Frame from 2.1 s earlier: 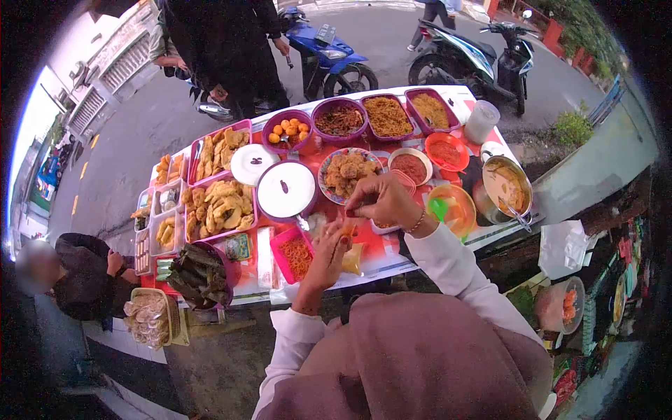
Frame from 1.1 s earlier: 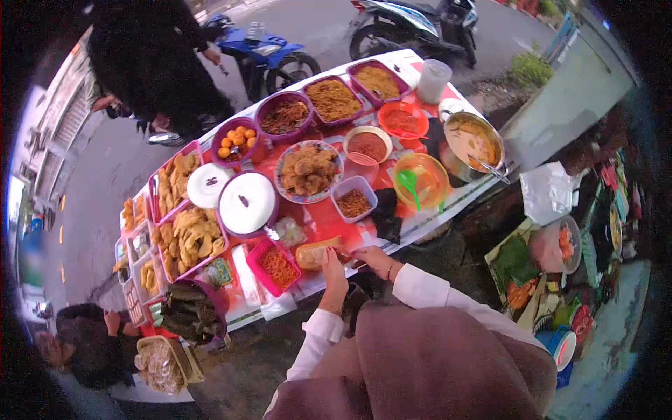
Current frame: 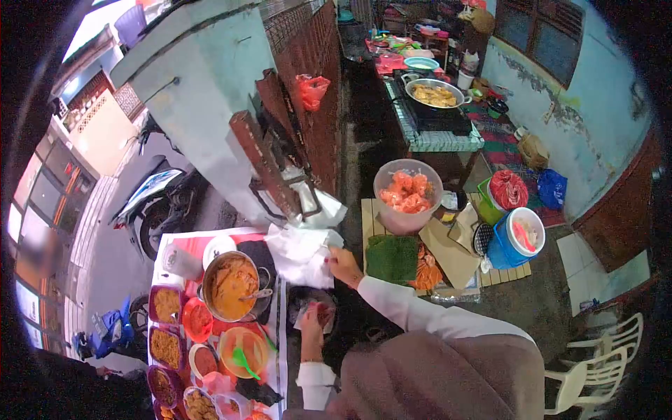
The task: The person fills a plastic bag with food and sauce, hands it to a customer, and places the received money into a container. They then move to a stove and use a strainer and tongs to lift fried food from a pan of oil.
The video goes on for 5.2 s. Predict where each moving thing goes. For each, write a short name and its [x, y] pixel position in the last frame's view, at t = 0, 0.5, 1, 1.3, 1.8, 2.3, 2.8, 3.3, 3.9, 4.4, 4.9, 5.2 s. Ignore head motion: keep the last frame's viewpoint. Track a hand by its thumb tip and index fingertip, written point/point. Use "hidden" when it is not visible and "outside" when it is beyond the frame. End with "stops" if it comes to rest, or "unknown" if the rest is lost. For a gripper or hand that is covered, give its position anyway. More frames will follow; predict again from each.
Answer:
clear plastic carrier bag: [307, 257] [309, 269] [315, 272] [311, 280] [304, 341] outside outside outside outside outside outside outside
left hand: [315, 305]/[322, 303] [324, 294]/[320, 295] [317, 296]/[321, 295] [320, 309]/[314, 308] [312, 372]/[303, 366] outside outside outside outside outside outside outside
right hand: [328, 259]/[329, 255] [329, 280]/[327, 271] [336, 283]/[335, 283] [321, 294]/[319, 292] [311, 322]/[302, 324] [269, 417]/[267, 418] outside outside outside outside outside outside

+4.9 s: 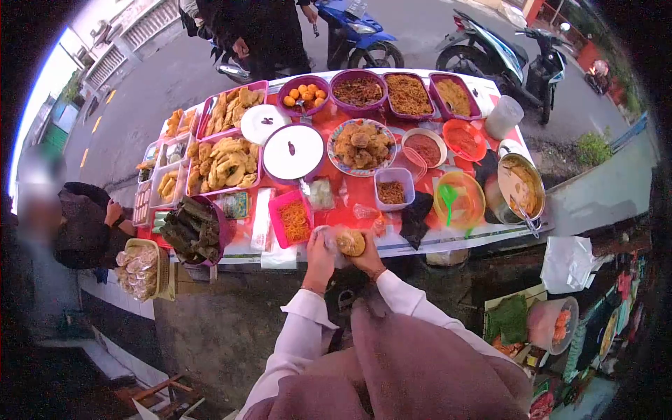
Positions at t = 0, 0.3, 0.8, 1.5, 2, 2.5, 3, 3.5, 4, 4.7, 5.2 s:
small bag of red sauce: [370, 216] [370, 216] [379, 219] [356, 264] [455, 297] [528, 300] [536, 298] hidden hidden hidden hidden
small bag of yellow curry: [351, 243] [356, 243] [339, 255] [358, 282] [488, 306] [556, 306] [568, 305] [531, 334] [429, 385] [303, 156] [245, 48]
clear plastic carrier bag: [342, 246] [354, 241] [345, 248] [371, 287] [513, 318] [575, 310] [585, 306] [566, 303] [428, 409] [266, 233] [243, 42]
small bag of pink crackers: hidden hidden hidden hidden hidden [564, 334] [586, 334] [554, 301] [420, 416] [286, 141] [243, 38]
left hand: [325, 234]/[331, 229] [330, 236]/[333, 229] [323, 250]/[328, 242] [347, 263]/[357, 250] [471, 293]/[475, 285] [541, 289]/[537, 297] [552, 286]/[550, 292] [559, 298]/[556, 298] [360, 361]/[377, 355] [317, 242]/[280, 196] [207, 15]/[221, 20]
right hand: [343, 255]/[357, 233] [386, 242]/[382, 229] [378, 217]/[378, 215] [364, 267]/[354, 257] [485, 318]/[482, 302] [551, 333]/[551, 332] [572, 335]/[576, 330] [525, 304]/[526, 287] [424, 355]/[409, 350] [299, 240]/[275, 218] [242, 41]/[242, 41]

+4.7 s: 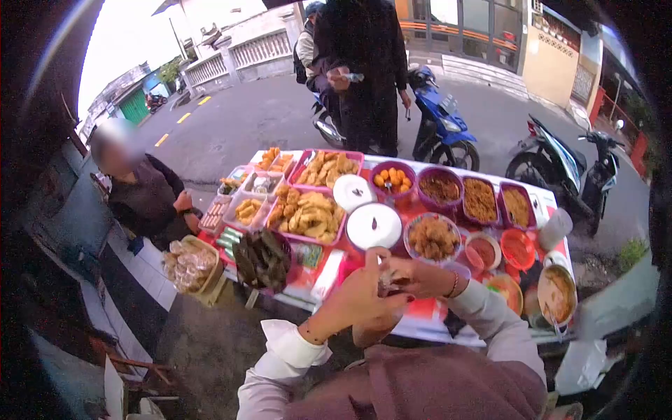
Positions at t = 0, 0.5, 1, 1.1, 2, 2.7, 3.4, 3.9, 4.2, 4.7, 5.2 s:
small bag of yellow curry: [393, 252] [381, 178] [384, 165] [378, 161] [353, 131] stops
clear plastic carrier bag: [384, 281] [381, 170] [385, 159] [379, 156] [353, 129] stops
small bag of pink crackers: [409, 225] [378, 125] [381, 122] [374, 126] [403, 109] hidden hidden hidden hidden hidden hidden
blue banknote payment: [352, 77] [352, 77] [351, 158] [326, 184] [379, 268] outside hidden hidden hidden [560, 416] [409, 400]
round black money container: outside outside outside outside outside outside outside outside outside hidden [464, 350]
stack of banknotes: outside outside outside outside outside outside outside outside outside hidden [456, 347]
left hand: [407, 299]/[389, 261] [346, 86]/[355, 94] [355, 170]/[355, 168] [335, 193]/[334, 190] [374, 278]/[378, 265] outside unknown
right hand: [389, 296]/[376, 275] [374, 125]/[372, 124] [367, 102]/[368, 106] [362, 103]/[363, 106] [379, 277]/[386, 262] outside outside outside outside unknown

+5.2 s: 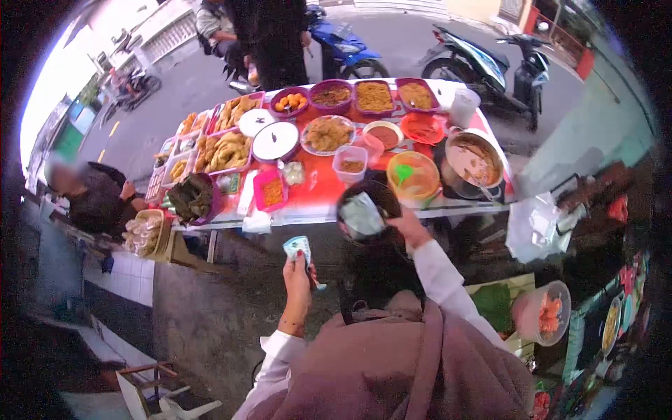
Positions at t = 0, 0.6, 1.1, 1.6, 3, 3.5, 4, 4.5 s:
blue banknote payment: [298, 251] [262, 235] [254, 196] hidden hidden hidden [309, 169] [297, 166]
round black money container: [368, 213] [309, 188] stops
stack of banknotes: [362, 214] [306, 188] [309, 162] [318, 157] [335, 177] [336, 181] [314, 189] [307, 167]
left hand: [302, 252]/[307, 255] [266, 238]/[264, 235] [257, 198]/[252, 195] [320, 197]/[321, 197] [308, 196]/[312, 191] [316, 192]/[318, 191] [300, 166]/[304, 166] [295, 172]/[300, 168]
right hand: [388, 220]/[387, 206] [314, 179]/[314, 175] [316, 162]/[315, 146] [328, 158]/[332, 142] [342, 177]/[338, 171] [339, 184]/[338, 176] [315, 177]/[321, 176] [310, 174]/[316, 172]

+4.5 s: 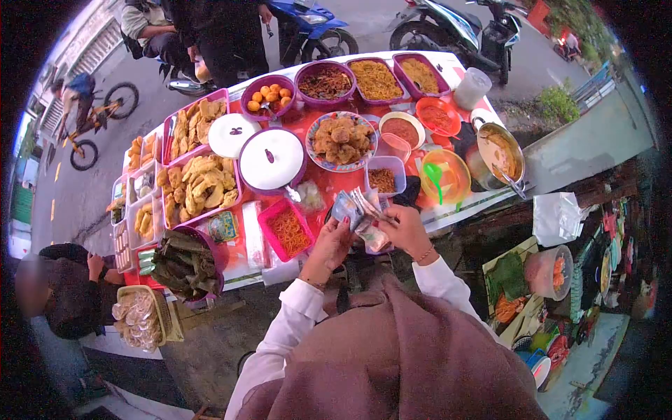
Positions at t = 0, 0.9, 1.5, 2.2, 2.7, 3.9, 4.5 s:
stack of banknotes: [372, 217] [403, 193] [373, 229] [378, 223] [371, 244] [431, 232] [423, 241]
left hand: [347, 220]/[348, 211] [363, 236]/[370, 230] [361, 211]/[368, 204] [353, 228]/[350, 213] [348, 224]/[346, 213] [377, 247]/[365, 240] [373, 248]/[372, 242]
right hand: [378, 225]/[383, 219] [408, 202]/[410, 197] [384, 219]/[379, 214] [382, 212]/[378, 203] [369, 224]/[366, 214] [432, 216]/[432, 205] [422, 227]/[419, 215]

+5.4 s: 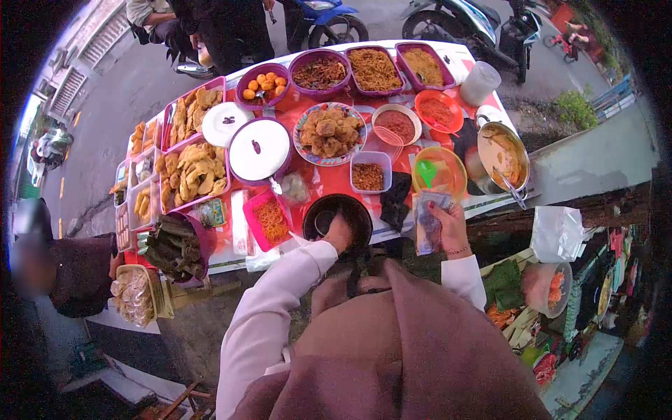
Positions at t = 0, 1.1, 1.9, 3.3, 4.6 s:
blue banknote payment: hidden hidden hidden [307, 204] [315, 224]
stack of banknotes: [432, 220] [406, 218] [439, 232] [387, 233] [362, 247]
small coin cup: [327, 223] [313, 216] [370, 210] stops
left hand: [352, 231]/[355, 222] [320, 232]/[303, 219] [388, 216]/[386, 203] [315, 217]/[317, 211] [325, 234]/[326, 219]
right hand: [430, 206]/[428, 193] [402, 205]/[397, 193] [440, 218]/[436, 207] [391, 234]/[378, 225] [356, 233]/[353, 225]

